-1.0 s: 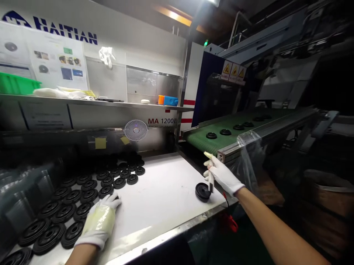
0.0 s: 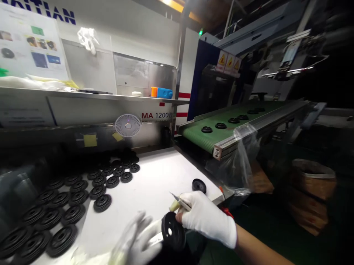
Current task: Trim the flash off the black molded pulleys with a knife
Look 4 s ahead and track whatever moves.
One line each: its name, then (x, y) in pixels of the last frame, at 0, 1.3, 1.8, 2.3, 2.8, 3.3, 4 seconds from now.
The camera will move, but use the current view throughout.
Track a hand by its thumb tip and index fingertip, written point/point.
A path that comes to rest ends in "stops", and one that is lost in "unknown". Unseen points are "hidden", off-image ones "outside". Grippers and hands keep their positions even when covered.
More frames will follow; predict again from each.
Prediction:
black molded pulley: (173, 233) outside outside outside outside outside outside
right hand: (182, 216)/(174, 216) outside outside outside outside outside outside

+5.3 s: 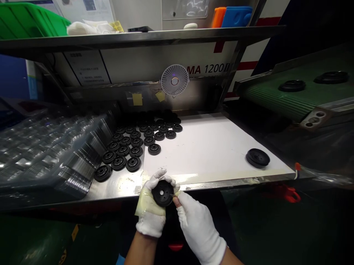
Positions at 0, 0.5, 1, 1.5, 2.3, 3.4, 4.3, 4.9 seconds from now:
black molded pulley: (163, 193) (162, 191) (163, 190) (162, 190) (163, 189) (181, 191) (176, 203) (173, 206)
left hand: (159, 178)/(163, 171) (159, 176)/(160, 169) (158, 175)/(160, 169) (159, 176)/(159, 172) (162, 176)/(160, 167) (173, 179)/(174, 167) (168, 180)/(193, 204) (164, 180)/(190, 204)
right hand: (178, 199)/(176, 206) (175, 201)/(174, 210) (172, 205)/(170, 213) (185, 196)/(188, 208) (185, 190)/(196, 205) unknown

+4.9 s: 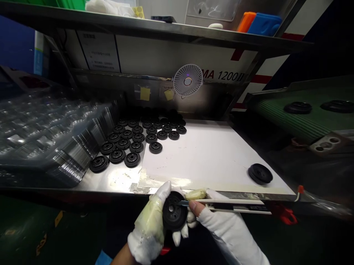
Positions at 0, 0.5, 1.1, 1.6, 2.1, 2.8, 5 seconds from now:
white utility knife: (224, 205) (224, 206) (229, 207) (226, 205) (225, 209) (225, 201) (189, 176)
black molded pulley: (174, 211) (175, 211) (175, 208) (175, 201) (178, 204) (181, 211) (168, 141)
black molded pulley: (298, 107) (298, 107) (298, 107) (298, 107) (298, 107) (298, 107) (195, 171)
left hand: (166, 181)/(192, 213) (168, 184)/(190, 215) (165, 182)/(190, 199) (182, 204)/(185, 190) (186, 201)/(189, 192) (194, 210)/(197, 204) unknown
right hand: (194, 196)/(192, 223) (193, 200)/(191, 216) (200, 197)/(195, 216) (202, 198)/(200, 196) (198, 201)/(196, 203) (201, 204)/(204, 218) (194, 162)/(191, 154)

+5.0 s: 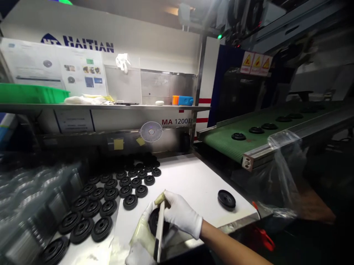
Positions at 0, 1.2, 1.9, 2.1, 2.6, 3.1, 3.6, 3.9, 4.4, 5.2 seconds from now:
white utility knife: (160, 230) (151, 252) outside (144, 261) hidden hidden hidden hidden hidden hidden
black molded pulley: (158, 222) (117, 259) (125, 251) (125, 250) (125, 249) (123, 249) (123, 249) (125, 249) (128, 245) (128, 248)
right hand: (163, 210)/(159, 203) (153, 254)/(153, 264) outside (148, 260)/outside (144, 264)/outside outside outside (149, 259)/outside (149, 259)/outside outside

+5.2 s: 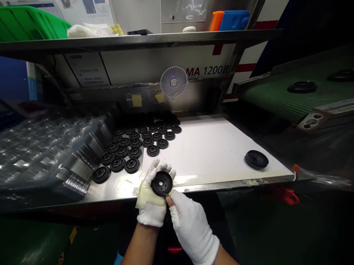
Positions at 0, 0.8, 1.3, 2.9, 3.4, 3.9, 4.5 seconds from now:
black molded pulley: (161, 183) (171, 224) (172, 188) (171, 178) (167, 175) (164, 182) (170, 177)
black molded pulley: (302, 87) (302, 87) (302, 87) hidden hidden (248, 123) (207, 173)
left hand: (156, 168)/(156, 162) (170, 214)/(170, 200) (169, 173)/(169, 163) (161, 153)/(171, 152) (160, 153)/(169, 152) (158, 160)/(165, 158) (172, 156)/(176, 155)
right hand: (171, 198)/(171, 207) (206, 255)/(202, 261) (187, 209)/(186, 217) unknown

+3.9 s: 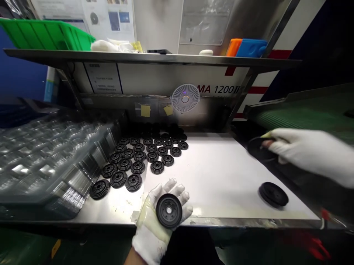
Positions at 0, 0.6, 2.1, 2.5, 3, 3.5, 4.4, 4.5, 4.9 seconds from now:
white utility knife: hidden (234, 198) (210, 181) (187, 213) hidden hidden hidden hidden hidden
black molded pulley: (169, 211) (176, 206) (180, 162) stops
black molded pulley: (262, 149) (214, 201) (172, 198) (166, 199) (168, 206) (169, 205) (170, 207) (169, 205) (168, 209)
left hand: (164, 184)/(172, 181) (182, 184)/(185, 182) (167, 190)/(168, 177) (165, 187)/(167, 178) (170, 193)/(169, 183) (171, 193)/(170, 180) (172, 190)/(173, 183) (171, 189)/(171, 183) (168, 195)/(171, 186)
right hand: (264, 137)/(266, 142) (223, 195)/(228, 205) (204, 182)/(200, 178) (190, 213)/(193, 227) (189, 212)/(189, 220) (187, 218)/(185, 225) (191, 217)/(192, 227) (188, 219)/(189, 229) (187, 220)/(187, 228)

